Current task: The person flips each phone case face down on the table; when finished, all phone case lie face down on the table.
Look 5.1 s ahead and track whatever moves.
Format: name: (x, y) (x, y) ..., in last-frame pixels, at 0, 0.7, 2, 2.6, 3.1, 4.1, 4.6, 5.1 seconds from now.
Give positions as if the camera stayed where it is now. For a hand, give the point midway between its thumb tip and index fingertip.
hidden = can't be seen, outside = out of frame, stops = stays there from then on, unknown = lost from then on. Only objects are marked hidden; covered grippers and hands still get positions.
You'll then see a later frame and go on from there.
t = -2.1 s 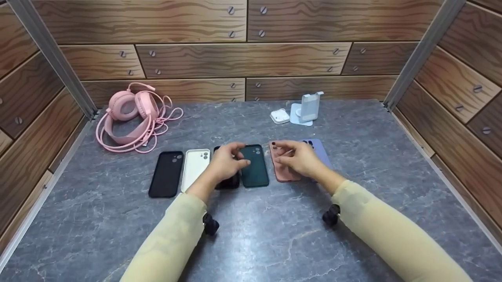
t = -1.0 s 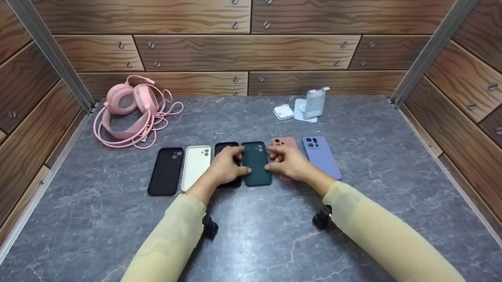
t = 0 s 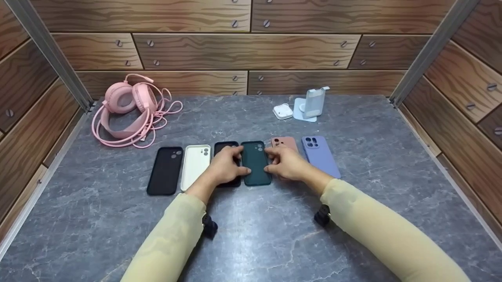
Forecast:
right hand: (272, 162) (274, 158) (271, 155) (272, 153) (269, 152) (265, 152) (263, 153) (262, 156)

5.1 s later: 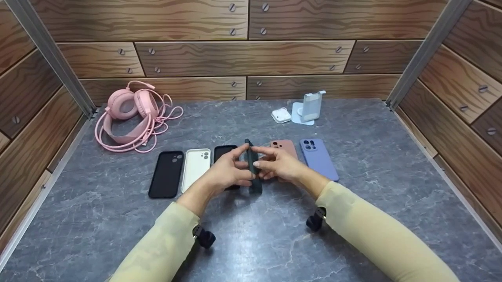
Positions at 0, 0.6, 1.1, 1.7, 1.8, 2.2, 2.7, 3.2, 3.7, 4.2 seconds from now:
dark green phone case: (253, 165) (255, 165) (255, 163) (256, 162) (256, 161) (257, 157) (258, 155) (258, 158) stops
right hand: (260, 159) (260, 161) (261, 159) (267, 157) (268, 156) (271, 152) (274, 150) (274, 152) stops

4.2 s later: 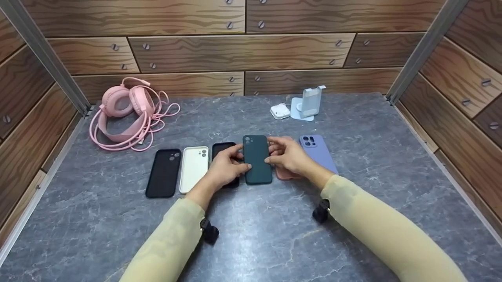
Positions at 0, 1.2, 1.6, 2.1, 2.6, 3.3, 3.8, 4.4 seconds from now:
left hand: (254, 158) (255, 160) (254, 160) (254, 160) (254, 159) (230, 151) (223, 159) (224, 162)
right hand: (274, 153) (272, 154) (272, 154) (272, 155) (272, 155) (269, 151) (247, 155) (243, 161)

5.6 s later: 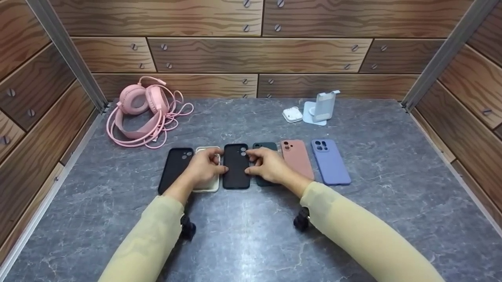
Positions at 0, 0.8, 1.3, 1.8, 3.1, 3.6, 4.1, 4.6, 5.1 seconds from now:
black phone case: (236, 166) (235, 165) (236, 165) (237, 164) (242, 162) (244, 161) (246, 161) stops
left hand: (234, 164) (232, 161) (233, 158) (237, 157) (244, 156) (250, 157) (253, 157) stops
right hand: (253, 164) (253, 166) (252, 167) (252, 166) (252, 156) (253, 151) (254, 150) stops

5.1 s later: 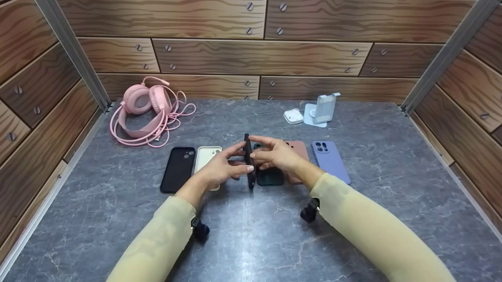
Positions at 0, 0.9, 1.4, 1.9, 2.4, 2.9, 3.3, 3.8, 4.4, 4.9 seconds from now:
black phone case: (249, 161) (252, 160) (252, 159) (249, 154) (245, 153) (242, 154) (240, 155) (238, 158) stops
left hand: (257, 157) (263, 158) (263, 158) (256, 155) (245, 150) (242, 150) (240, 151) (238, 153) stops

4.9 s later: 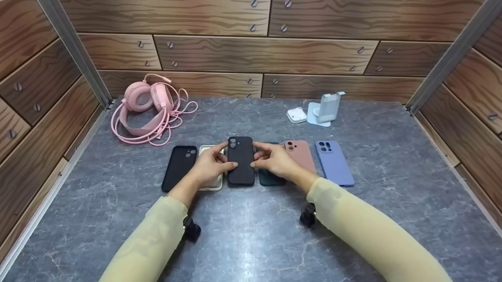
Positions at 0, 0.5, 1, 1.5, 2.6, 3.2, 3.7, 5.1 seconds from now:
left hand: (241, 156) (241, 157) (241, 158) (241, 159) (241, 161) (233, 155) (214, 154) (212, 161)
right hand: (259, 157) (260, 157) (260, 158) (259, 158) (258, 162) (257, 159) (244, 157) (228, 167)

